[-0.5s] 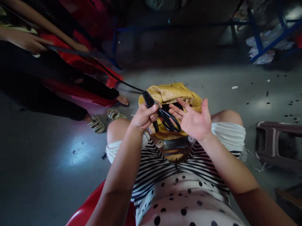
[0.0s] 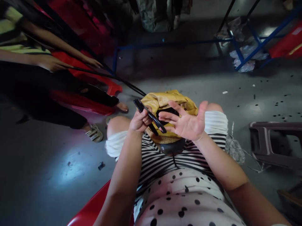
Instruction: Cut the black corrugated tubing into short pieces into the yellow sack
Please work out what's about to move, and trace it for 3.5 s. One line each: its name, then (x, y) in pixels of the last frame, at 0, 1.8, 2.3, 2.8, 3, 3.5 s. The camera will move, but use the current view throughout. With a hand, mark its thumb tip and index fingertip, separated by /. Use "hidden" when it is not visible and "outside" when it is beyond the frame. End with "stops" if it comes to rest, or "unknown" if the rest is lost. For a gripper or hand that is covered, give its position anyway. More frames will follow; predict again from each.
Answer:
black-handled scissors: (152, 117) (169, 111) (177, 104) (173, 118) (173, 119) (174, 124)
short black corrugated tubing: (146, 118) (151, 123) (155, 113) (146, 115) (147, 116) (153, 122)
left hand: (148, 108)/(148, 113) (157, 111)/(156, 114) (163, 109)/(163, 107) (160, 110)/(161, 107) (162, 112)/(162, 110) (161, 120)/(162, 117)
right hand: (190, 101)/(166, 103) (159, 118)/(162, 114) (168, 106)/(176, 106) (167, 117)/(172, 122) (167, 116)/(171, 123) (168, 120)/(174, 130)

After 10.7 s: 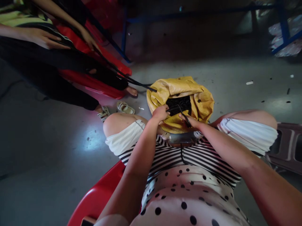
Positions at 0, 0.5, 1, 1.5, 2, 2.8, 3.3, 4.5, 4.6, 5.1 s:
left hand: (169, 114)/(169, 110) (169, 115)/(168, 112) (171, 114)/(171, 111) (170, 115)/(170, 112) (173, 114)/(173, 112) (170, 114)/(170, 112) (170, 109)/(170, 104) (173, 113)/(173, 109) (173, 113)/(174, 110) (170, 115)/(171, 112)

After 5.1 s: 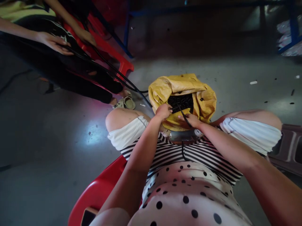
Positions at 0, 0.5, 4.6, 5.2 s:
black-handled scissors: (184, 117) hidden (185, 115) (201, 96)
long black corrugated tubing: (106, 73) (106, 73) hidden (133, 80)

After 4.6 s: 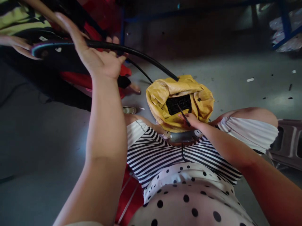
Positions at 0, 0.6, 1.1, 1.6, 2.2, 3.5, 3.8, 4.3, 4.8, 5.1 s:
black-handled scissors: (184, 116) (198, 96) (198, 96) (192, 102) (186, 109) (187, 117) stops
long black corrugated tubing: hidden (127, 85) (124, 85) (159, 120) (151, 112) (152, 118) (151, 116) stops
right hand: (177, 115)/(182, 121) (194, 91)/(188, 100) (189, 95)/(192, 98) unknown

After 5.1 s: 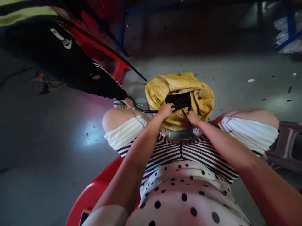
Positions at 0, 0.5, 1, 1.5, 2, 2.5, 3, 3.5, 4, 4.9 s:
left hand: (174, 109)/(175, 107) (171, 105)/(172, 103) (172, 109)/(173, 106) (169, 106)/(169, 104) (172, 109)/(172, 107) (170, 109)/(171, 106) (174, 109)/(174, 107) (170, 108)/(171, 105) (173, 110)/(174, 106) (171, 109)/(172, 107)

